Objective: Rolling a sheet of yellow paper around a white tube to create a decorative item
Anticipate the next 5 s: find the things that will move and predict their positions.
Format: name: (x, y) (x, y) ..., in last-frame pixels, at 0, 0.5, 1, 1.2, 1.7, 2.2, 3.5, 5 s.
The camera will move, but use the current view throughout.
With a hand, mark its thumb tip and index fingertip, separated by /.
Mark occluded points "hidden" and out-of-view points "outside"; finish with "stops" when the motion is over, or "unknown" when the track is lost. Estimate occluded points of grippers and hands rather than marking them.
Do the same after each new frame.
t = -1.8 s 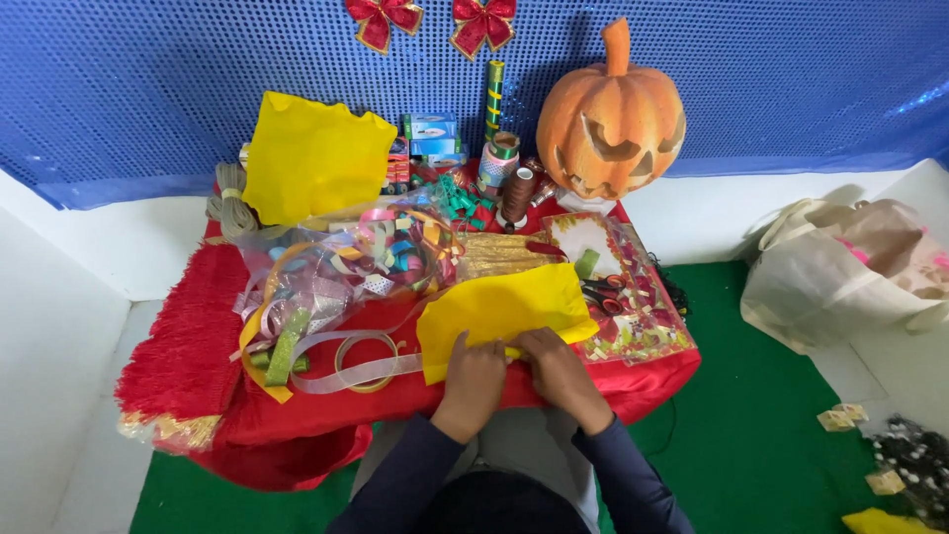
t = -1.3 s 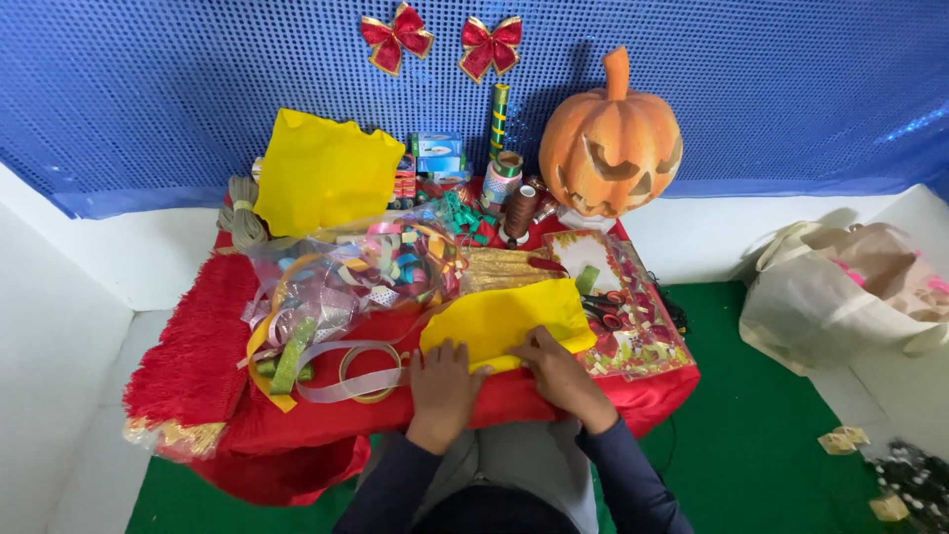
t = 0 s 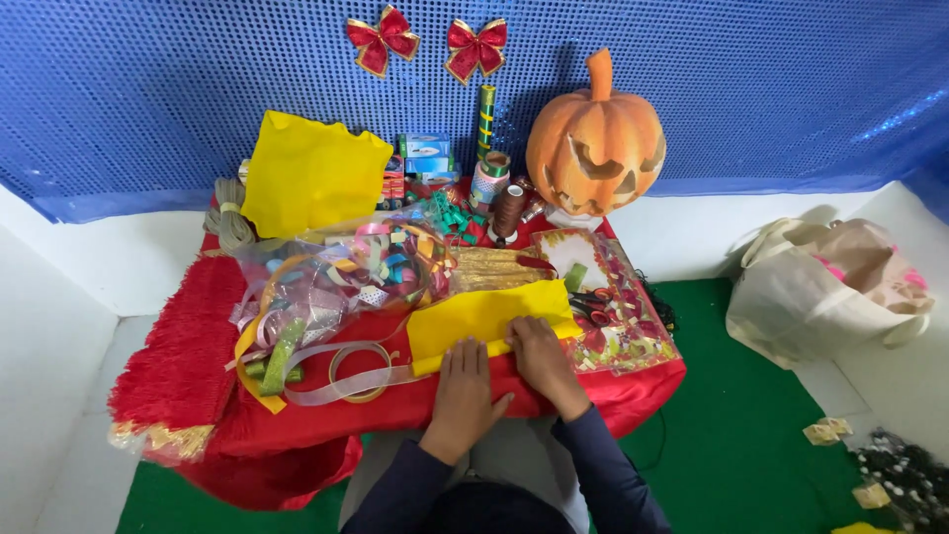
yellow paper sheet: (492, 320) (491, 318) (489, 318) (486, 316) (486, 317) (486, 316) (479, 307) (475, 305)
left hand: (513, 396)/(483, 344) (514, 383)/(480, 338) (527, 381)/(476, 337) (528, 382)/(474, 333) (526, 378)/(471, 324) (522, 366)/(472, 311) (497, 321)/(466, 275) (489, 311)/(465, 265)
right hand: (511, 338)/(511, 342) (511, 332)/(506, 332) (493, 328)/(498, 311) (483, 338)/(488, 301) (481, 331)/(481, 296) (492, 291)/(486, 272) (463, 267)/(466, 245) (477, 297)/(476, 294)

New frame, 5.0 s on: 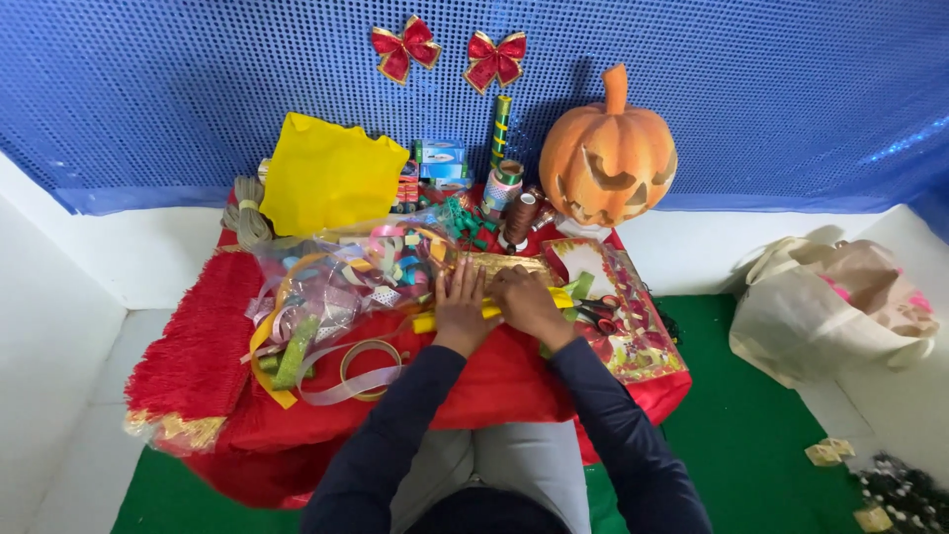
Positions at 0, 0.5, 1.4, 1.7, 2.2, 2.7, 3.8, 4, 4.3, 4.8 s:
yellow paper sheet: (491, 309) (491, 311) (492, 310) (492, 310) (494, 311) (500, 309) (514, 299) (515, 341) (513, 359) (516, 369)
left hand: (505, 316)/(482, 269) (505, 316)/(482, 270) (505, 315)/(482, 270) (506, 317)/(481, 271) (495, 324)/(486, 278) (495, 302)/(493, 308) (502, 321)/(498, 314) (506, 350)/(511, 346) (508, 360)/(511, 363) (515, 374)/(505, 377)
right hand: (493, 301)/(492, 299) (490, 304)/(490, 304) (491, 304)/(491, 299) (491, 306)/(491, 305) (494, 311)/(492, 308) (503, 306)/(502, 306) (534, 351)/(529, 338) (539, 349)/(526, 335) (517, 345)/(513, 348) (503, 348)/(509, 351)

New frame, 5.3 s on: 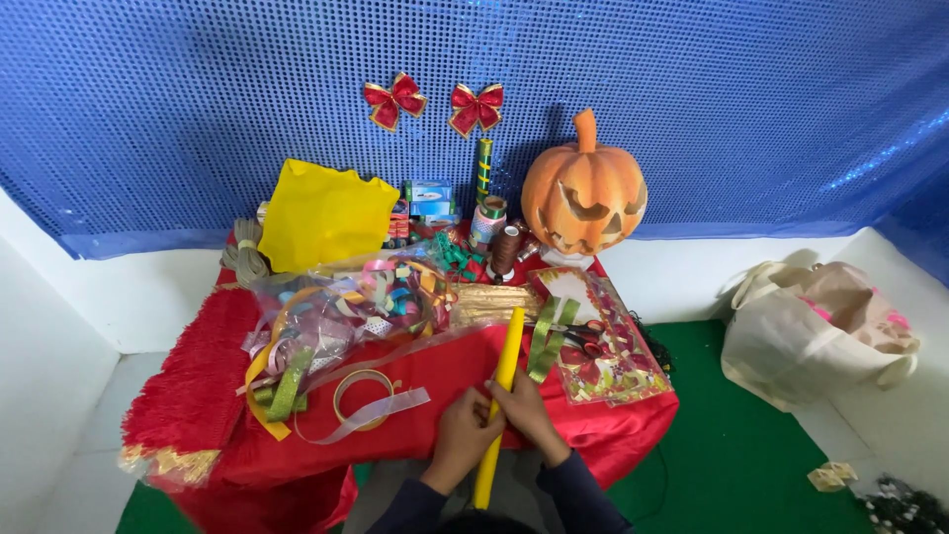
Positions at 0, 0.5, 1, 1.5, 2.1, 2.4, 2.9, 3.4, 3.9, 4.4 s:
yellow paper sheet: (500, 403) (517, 409) (519, 409) (525, 417) (520, 410) (520, 409) (514, 427) (510, 431) (483, 426) (301, 448)
left hand: (503, 412)/(488, 414) (501, 388)/(507, 399) (513, 400)/(517, 434) (509, 399)/(545, 446) (506, 401)/(524, 441) (512, 413)/(521, 443) (508, 435)/(509, 462) (508, 435)/(512, 460) (483, 438)/(487, 460) (311, 467)/(339, 474)
right hand: (488, 381)/(494, 379) (511, 385)/(511, 376) (514, 387)/(514, 382) (520, 392)/(514, 385) (526, 383)/(508, 377) (516, 382)/(504, 385) (536, 369)/(522, 385) (530, 372)/(519, 388) (521, 360)/(505, 369) (396, 395)/(377, 392)

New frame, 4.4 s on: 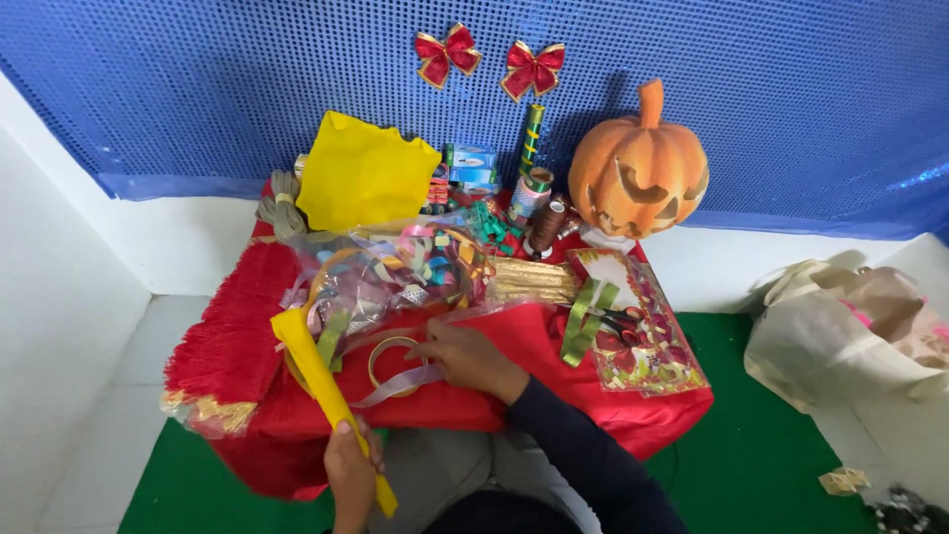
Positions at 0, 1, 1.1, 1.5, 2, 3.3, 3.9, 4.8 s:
yellow paper sheet: (332, 403) (346, 402) (351, 402) (475, 416) (469, 394) (468, 381) (470, 383) (481, 385)
roll of tape: (397, 365) (483, 337) (494, 333) (494, 423) (495, 405) stops
black and red scissors: (615, 322) (615, 322) (615, 322) (615, 322) (615, 322) (621, 323) (650, 403) (567, 448)
left hand: (342, 423)/(368, 432) (353, 422)/(378, 429) (360, 422)/(384, 430) (460, 456)/(472, 427) (470, 421)/(474, 430) (470, 411)/(474, 421) (474, 415)/(476, 422) (483, 418)/(486, 413)
right hand: (428, 360)/(409, 355) (504, 349)/(500, 350) (513, 342)/(505, 344) (510, 412)/(496, 414) (524, 355)/(510, 338) (633, 344)/(635, 317) (647, 422)/(644, 399) (582, 479)/(567, 465)

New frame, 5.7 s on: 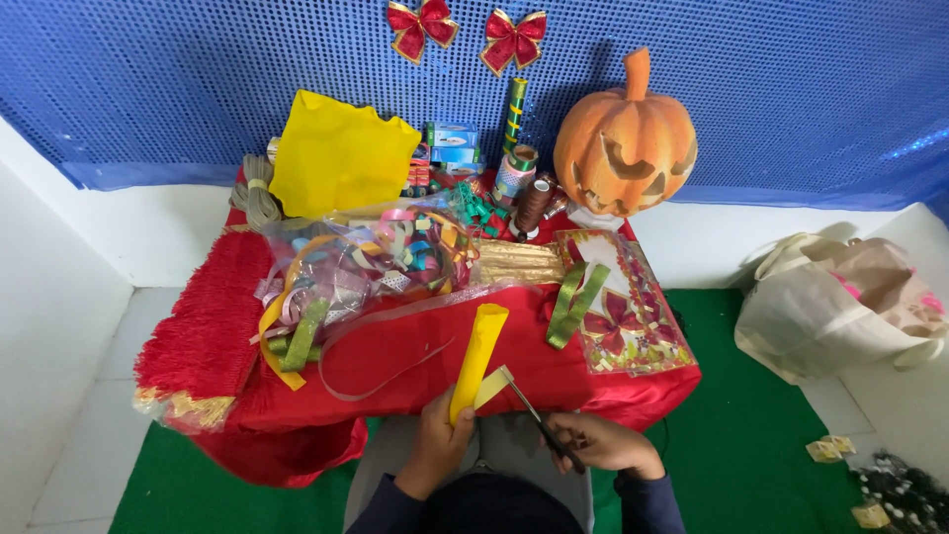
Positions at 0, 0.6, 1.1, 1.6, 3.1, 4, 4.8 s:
yellow paper sheet: (470, 374) (470, 375) (470, 376) (470, 377) (467, 378) (467, 374) (481, 333)
roll of tape: (488, 389) (488, 390) (488, 389) (488, 389) (485, 389) (483, 389) (424, 338)
black and red scissors: (547, 430) (547, 430) (546, 427) (546, 429) (538, 428) (622, 359) (613, 330)
left hand: (471, 408)/(474, 404) (472, 409)/(473, 406) (472, 409)/(474, 407) (471, 411)/(473, 407) (470, 411)/(473, 402) (468, 407)/(470, 407) (470, 358)/(444, 343)
right hand: (562, 457)/(541, 449) (553, 455)/(543, 450) (552, 456)/(540, 448) (553, 465)/(544, 449) (540, 460)/(538, 456) (620, 388)/(626, 364) (603, 321)/(604, 319)

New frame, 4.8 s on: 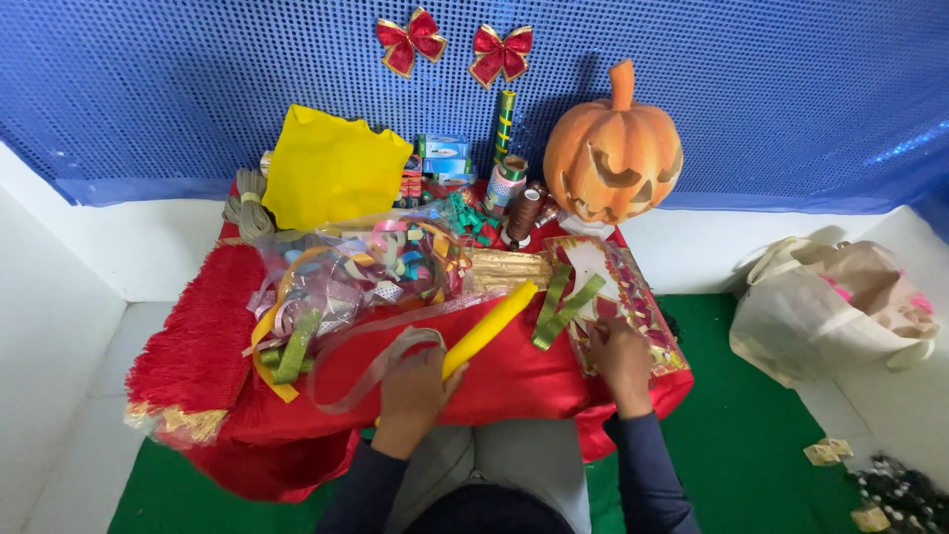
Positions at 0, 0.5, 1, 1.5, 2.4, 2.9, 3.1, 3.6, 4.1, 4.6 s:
yellow paper sheet: (474, 341) (455, 327) (494, 397) (503, 407) (509, 411) (510, 411) (508, 413) (504, 417) (507, 417) (517, 403)
black and red scissors: (605, 335) (605, 340) (617, 364) stops
left hand: (464, 367)/(438, 352) (456, 352)/(439, 356) (495, 396)/(506, 419) (506, 412)/(513, 433) (511, 414)/(515, 438) (507, 414)/(516, 441) (505, 413)/(515, 442) (499, 405)/(513, 444) (502, 407)/(515, 442) (515, 425)/(510, 435)
right hand: (595, 327)/(597, 324) (584, 325)/(588, 328) (559, 370)/(560, 377) (523, 401)/(525, 406) (519, 407)/(525, 417) (515, 409)/(524, 417) (512, 409)/(524, 416) (516, 410)/(501, 414) (509, 412)/(499, 414) (529, 387)/(526, 375)

